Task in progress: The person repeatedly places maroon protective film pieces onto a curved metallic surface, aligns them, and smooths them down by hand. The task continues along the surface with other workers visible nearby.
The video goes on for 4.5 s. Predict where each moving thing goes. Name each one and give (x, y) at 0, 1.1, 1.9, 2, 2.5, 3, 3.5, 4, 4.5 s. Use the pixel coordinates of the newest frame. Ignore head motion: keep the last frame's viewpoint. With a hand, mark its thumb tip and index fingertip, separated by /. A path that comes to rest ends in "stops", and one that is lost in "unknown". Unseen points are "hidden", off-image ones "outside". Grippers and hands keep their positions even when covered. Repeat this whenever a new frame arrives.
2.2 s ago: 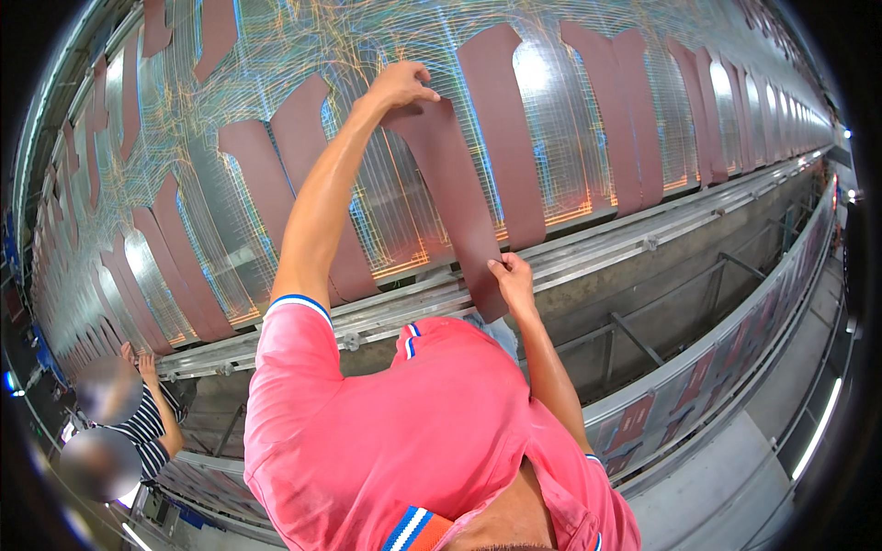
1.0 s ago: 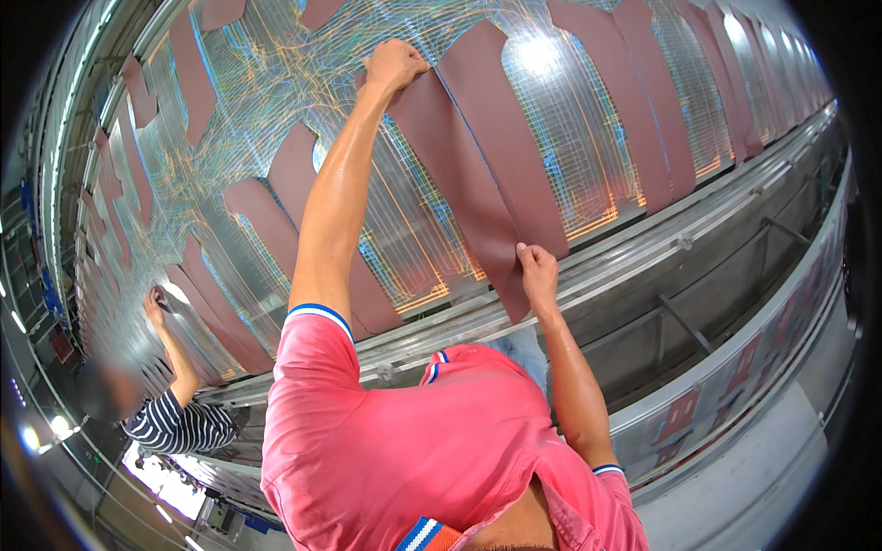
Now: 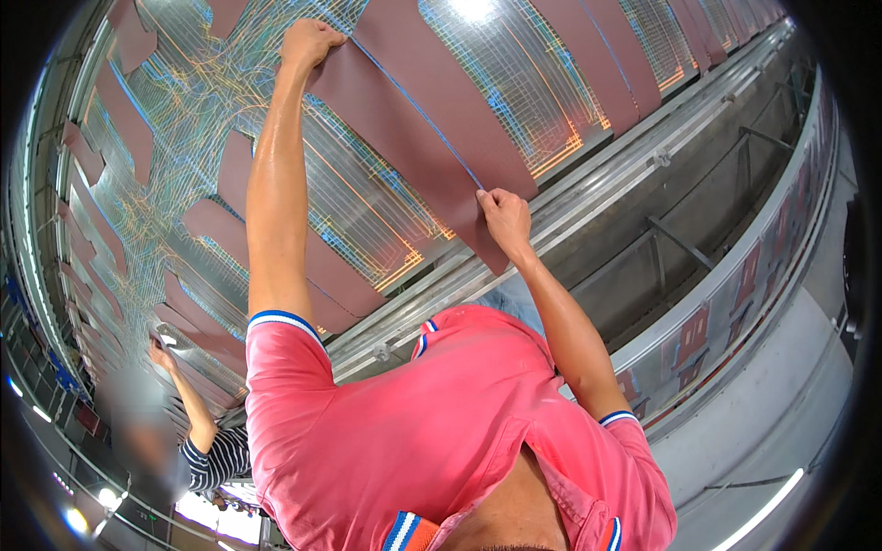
maroon film piece: (400, 141) (408, 140) (411, 146) (410, 150) (390, 137) (402, 144) (407, 162) (407, 162) hidden
left hand: (342, 38)/(333, 40) (345, 38)/(335, 40) (396, 67)/(351, 37) (408, 66)/(367, 30) (473, 163)/(451, 116) (471, 214)/(474, 186) (485, 222)/(467, 214) (470, 237)/(451, 230) (434, 388)/(433, 386)
right hand: (481, 190)/(486, 204) (480, 189)/(487, 202) (483, 188)/(491, 200) (482, 188)/(490, 200) (484, 193)/(503, 198) (479, 227)/(488, 218) (505, 218)/(506, 212) (479, 219)/(476, 205) (456, 263)/(455, 256)

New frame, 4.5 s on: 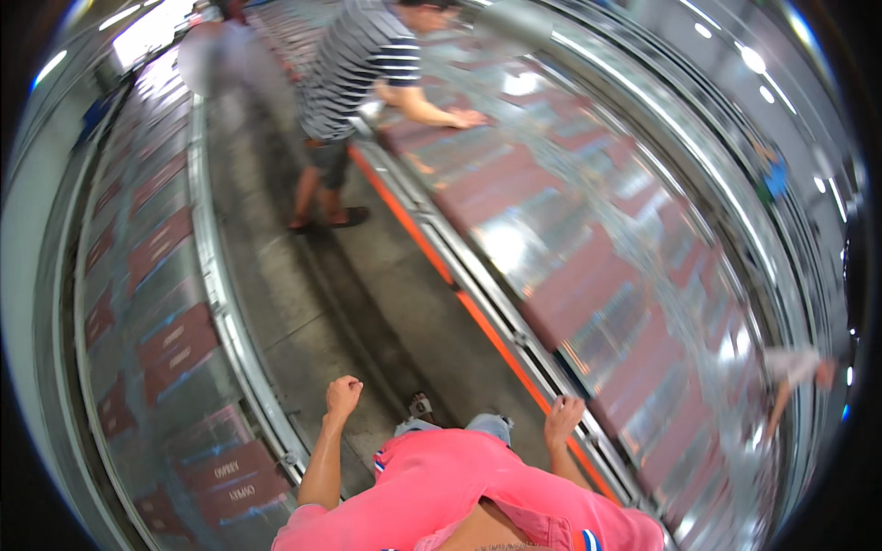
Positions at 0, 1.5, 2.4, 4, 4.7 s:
left hand: (363, 383)/(360, 381) (234, 204)/(236, 206) (231, 125)/(234, 128) (267, 33)/(267, 35) (271, 36)/(270, 37)
right hand: (557, 399)/(560, 398) (306, 223)/(317, 226) (257, 132)/(263, 137) (278, 43)/(278, 46) (272, 39)/(271, 39)

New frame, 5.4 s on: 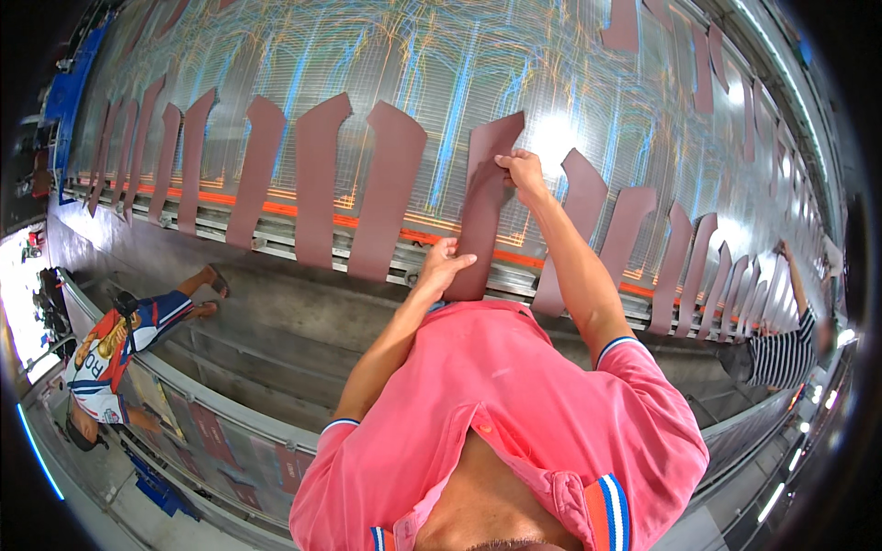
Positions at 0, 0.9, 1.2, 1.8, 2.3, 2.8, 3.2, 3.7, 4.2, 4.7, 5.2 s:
maroon film piece: (482, 204) (488, 209) (488, 207) (476, 167) (471, 161) (480, 162) (476, 164) (476, 164) (473, 160) (472, 160) (469, 167)
left hand: (470, 254)/(458, 238) (463, 259)/(459, 239) (461, 260)/(458, 249) (441, 232)/(440, 232) (432, 232)/(434, 236) (438, 239)/(439, 244) (437, 237)/(439, 240) stops
right hand: (497, 156)/(508, 162) (526, 147)/(529, 137) (521, 137)/(522, 133) (493, 59)/(497, 61) (482, 58)/(483, 59) (491, 64)/(494, 60) (482, 69)/(488, 67) (474, 64)/(481, 63) stops

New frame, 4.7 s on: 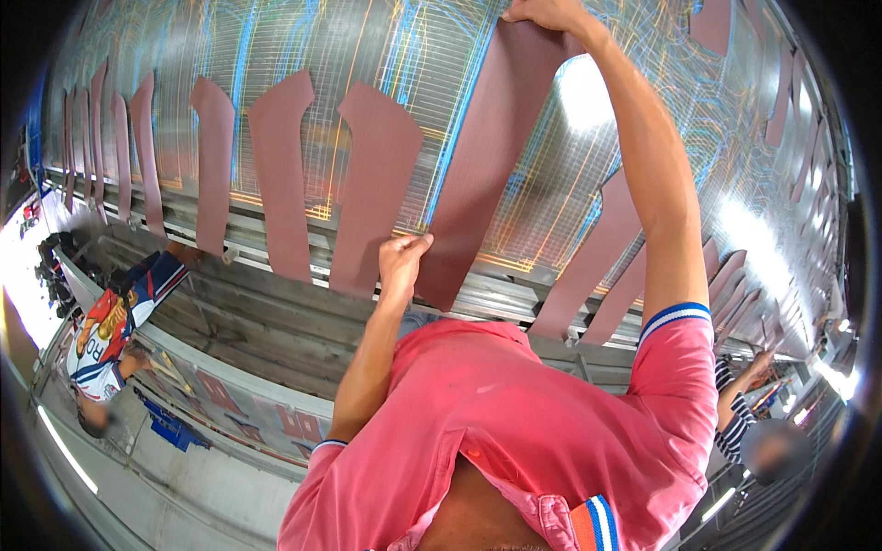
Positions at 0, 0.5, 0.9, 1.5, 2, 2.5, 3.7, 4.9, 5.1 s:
maroon film piece: (488, 152) (486, 157) (485, 157) (483, 158) (489, 150) (477, 161) (485, 124) (496, 136) (496, 136)
maroon film piece: (375, 187) (375, 187) (375, 187) (375, 187) (375, 187) (375, 187) (375, 187) (404, 182) (415, 173)
left hand: (430, 236)/(429, 246) (431, 233)/(429, 247) (430, 235)/(429, 244) (428, 231)/(425, 245) (427, 233)/(421, 247) (425, 231)/(417, 246) (433, 251)/(436, 240) (364, 44)/(393, 57) (419, 36)/(434, 25)
right hand: (509, 14)/(520, 9) (510, 12)/(521, 8) (514, 12)/(528, 10) (513, 11)/(525, 9) (510, 17)/(523, 12) (487, 67)/(504, 40) (444, 268)/(447, 250) (409, 287)/(405, 277) (417, 246)/(413, 239)

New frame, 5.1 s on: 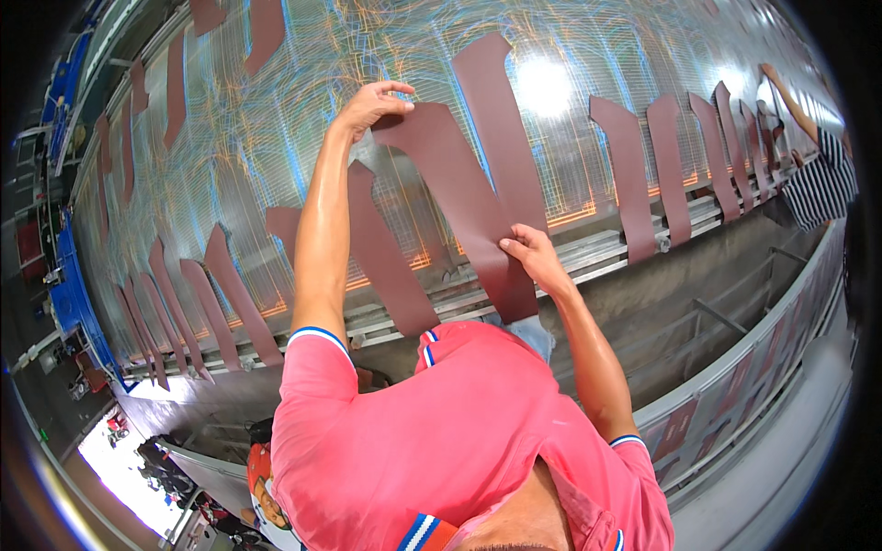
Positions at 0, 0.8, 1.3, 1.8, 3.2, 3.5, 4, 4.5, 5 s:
maroon film piece: (469, 200) (447, 178) (446, 177) (453, 176) (445, 169) (448, 170) (449, 170) (450, 167) (450, 163)
left hand: (409, 104)/(411, 94) (421, 70)/(421, 67) (435, 68)/(427, 68) (439, 71)/(428, 70) (434, 64)/(425, 65) (434, 63)/(425, 64) (434, 63)/(425, 64) (430, 67)/(423, 65) (437, 67)/(419, 59)

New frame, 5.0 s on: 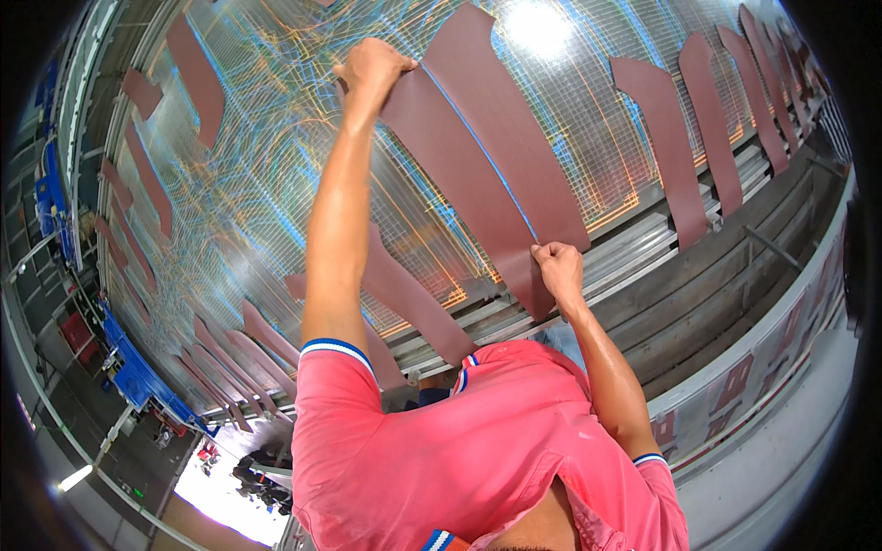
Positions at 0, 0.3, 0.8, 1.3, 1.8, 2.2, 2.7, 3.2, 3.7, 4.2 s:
maroon film piece: (462, 179) (472, 187) (493, 211) (470, 179) (455, 167) stops
maroon film piece: (409, 299) (409, 299) (409, 299) (409, 299) (409, 299) (406, 302) (396, 312) (365, 307) (374, 258) (354, 269)
maroon film piece: (375, 351) (375, 351) (375, 351) (375, 351) (375, 351) (375, 351) (375, 351) (336, 338) (351, 319) (351, 319)
left hand: (413, 62)/(389, 58) (471, 122)/(425, 85) (510, 163)/(478, 118) (496, 289)/(496, 277) (403, 304)/(399, 301) (422, 303)/(424, 294) (372, 324)/(362, 325) (360, 341)/(357, 338) (410, 299)/(389, 296) (432, 317)/(421, 320)
right hand: (537, 244)/(542, 260) (536, 244)/(542, 260) (535, 248)/(549, 256) (518, 280)/(528, 263) (535, 295)/(539, 291) (458, 297)/(459, 290) (380, 251)/(377, 233) (321, 230)/(321, 217) (334, 160)/(339, 136) (298, 164)/(281, 160)

